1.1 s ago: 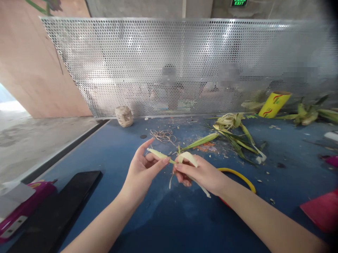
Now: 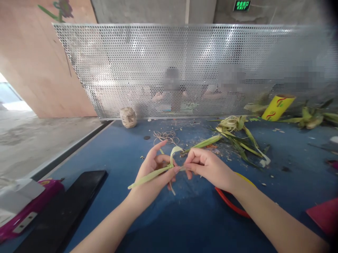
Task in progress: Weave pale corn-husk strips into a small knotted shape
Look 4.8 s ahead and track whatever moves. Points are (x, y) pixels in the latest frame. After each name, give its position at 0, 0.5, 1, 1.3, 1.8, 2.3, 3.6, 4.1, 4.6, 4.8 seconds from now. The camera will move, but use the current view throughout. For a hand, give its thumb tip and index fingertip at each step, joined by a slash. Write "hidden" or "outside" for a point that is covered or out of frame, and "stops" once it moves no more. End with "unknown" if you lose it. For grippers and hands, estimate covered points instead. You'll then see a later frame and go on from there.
pale woven corn-husk strips: (171, 167) (169, 166) (174, 175) (175, 177) (177, 177) (180, 179) (179, 165) (176, 169) (179, 169) (180, 169)
left hand: (181, 167)/(166, 142) (172, 155)/(167, 145) (178, 160)/(178, 158) (186, 167)/(179, 159) (183, 165)/(181, 159) (188, 176)/(184, 160) (176, 168)/(166, 147) (176, 176)/(167, 147) (177, 173)/(166, 148) (177, 173)/(161, 146)
right hand: (182, 166)/(188, 168) (181, 166)/(183, 170) (183, 166)/(178, 169) (184, 166)/(188, 175) (185, 162)/(189, 171) (188, 157)/(194, 170) (179, 173)/(181, 164) (176, 174)/(182, 177) (178, 165)/(176, 175) (179, 164)/(174, 174)

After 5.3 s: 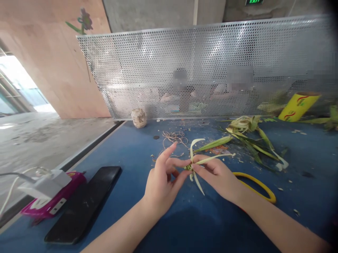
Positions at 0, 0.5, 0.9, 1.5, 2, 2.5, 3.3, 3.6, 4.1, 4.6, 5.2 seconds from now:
pale woven corn-husk strips: (191, 167) (191, 169) (191, 168) (191, 169) (193, 167) (190, 167) (193, 171) (191, 175) (192, 178) stops
left hand: (188, 171)/(175, 145) (187, 174)/(180, 153) (188, 173)/(176, 146) (192, 174)/(177, 146) (191, 170)/(175, 146) (187, 168)/(177, 142) (193, 163)/(182, 145) (197, 166)/(186, 152) (197, 170)/(195, 161) (201, 178)/(198, 160) (198, 169)/(197, 160)
right hand: (190, 165)/(189, 175) (190, 167)/(188, 175) (191, 167)/(190, 176) (192, 166)/(191, 176) (195, 175)/(192, 179) (189, 173)/(195, 178) (194, 154)/(198, 168) (194, 161)/(200, 171) (193, 161)/(199, 172) (195, 158)/(205, 172) (193, 161)/(205, 172)

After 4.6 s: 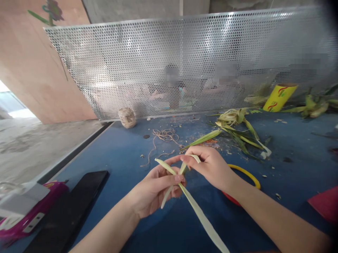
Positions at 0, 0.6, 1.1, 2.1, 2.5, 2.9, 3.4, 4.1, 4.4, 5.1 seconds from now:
pale woven corn-husk strips: (180, 181) (179, 179) (178, 175) (185, 179) (172, 162) (170, 147) (169, 141) (174, 138) (175, 144) (176, 150)
left hand: (186, 176)/(185, 158) (183, 168)/(184, 157) (178, 163)/(178, 151) (189, 176)/(184, 155) (177, 162)/(169, 146) (173, 152)/(158, 129) (171, 146)/(165, 131) (175, 155)/(152, 128) (170, 150)/(158, 130) (180, 151)/(163, 132)
right hand: (180, 156)/(192, 169) (179, 159)/(191, 169) (181, 156)/(189, 167) (180, 155)/(188, 167) (188, 151)/(195, 157) (197, 146)/(193, 144) (189, 139)/(184, 136) (171, 173)/(174, 172) (174, 165)/(177, 169) (186, 150)/(184, 153)

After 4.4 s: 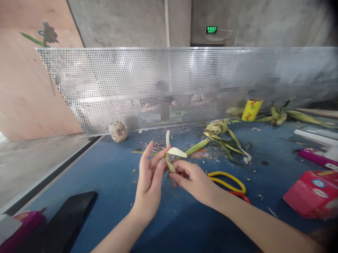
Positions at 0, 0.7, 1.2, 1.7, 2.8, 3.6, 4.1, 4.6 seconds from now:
pale woven corn-husk strips: (168, 156) (170, 162) (167, 163) stops
left hand: (165, 163)/(153, 144) (173, 163)/(157, 146) (171, 167)/(162, 150) (167, 165)/(167, 158) (172, 164)/(159, 151) (171, 166)/(160, 152) (175, 165)/(163, 153) (172, 169)/(164, 155)
right hand: (169, 177)/(171, 181) (179, 162)/(178, 164) (180, 164)/(169, 160) (177, 175)/(169, 177) (174, 176)/(174, 169) (179, 168)/(178, 172) (176, 167)/(182, 169) (179, 172)/(176, 175)

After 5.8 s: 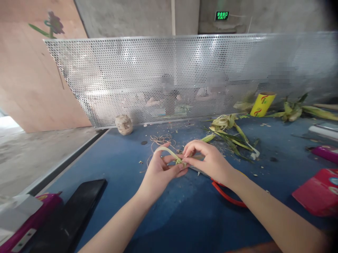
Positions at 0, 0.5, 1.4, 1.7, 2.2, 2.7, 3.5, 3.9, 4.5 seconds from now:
left hand: (187, 165)/(171, 144) (187, 168)/(165, 137) (186, 169)/(166, 134) (187, 165)/(169, 138) (189, 167)/(174, 144) (186, 164)/(174, 144) (185, 161)/(166, 140) (187, 163)/(170, 142) (189, 165)/(174, 143)
right hand: (186, 158)/(188, 160) (185, 164)/(183, 159) (186, 168)/(188, 169) (185, 164)/(188, 170) (185, 164)/(191, 173) (185, 169)/(187, 169) (186, 166)/(181, 163) (190, 166)/(182, 165) (188, 168)/(187, 168)

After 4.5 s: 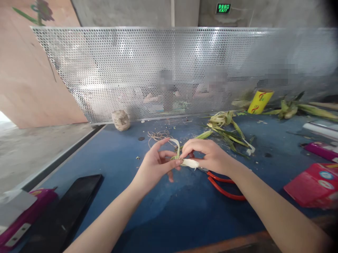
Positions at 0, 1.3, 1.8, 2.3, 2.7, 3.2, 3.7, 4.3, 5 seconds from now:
left hand: (185, 160)/(171, 138) (181, 154)/(172, 139) (182, 154)/(172, 140) (182, 156)/(176, 148) (181, 157)/(177, 153) (183, 160)/(179, 157) (180, 158)/(176, 156) (181, 156)/(176, 155) (178, 154)/(174, 153)
right hand: (184, 163)/(183, 163) (178, 161)/(187, 159) (181, 154)/(181, 160) (186, 157)/(173, 141) (184, 156)/(171, 150) (184, 150)/(178, 156) (181, 162)/(174, 159) (180, 164)/(171, 156) (191, 147)/(181, 146)

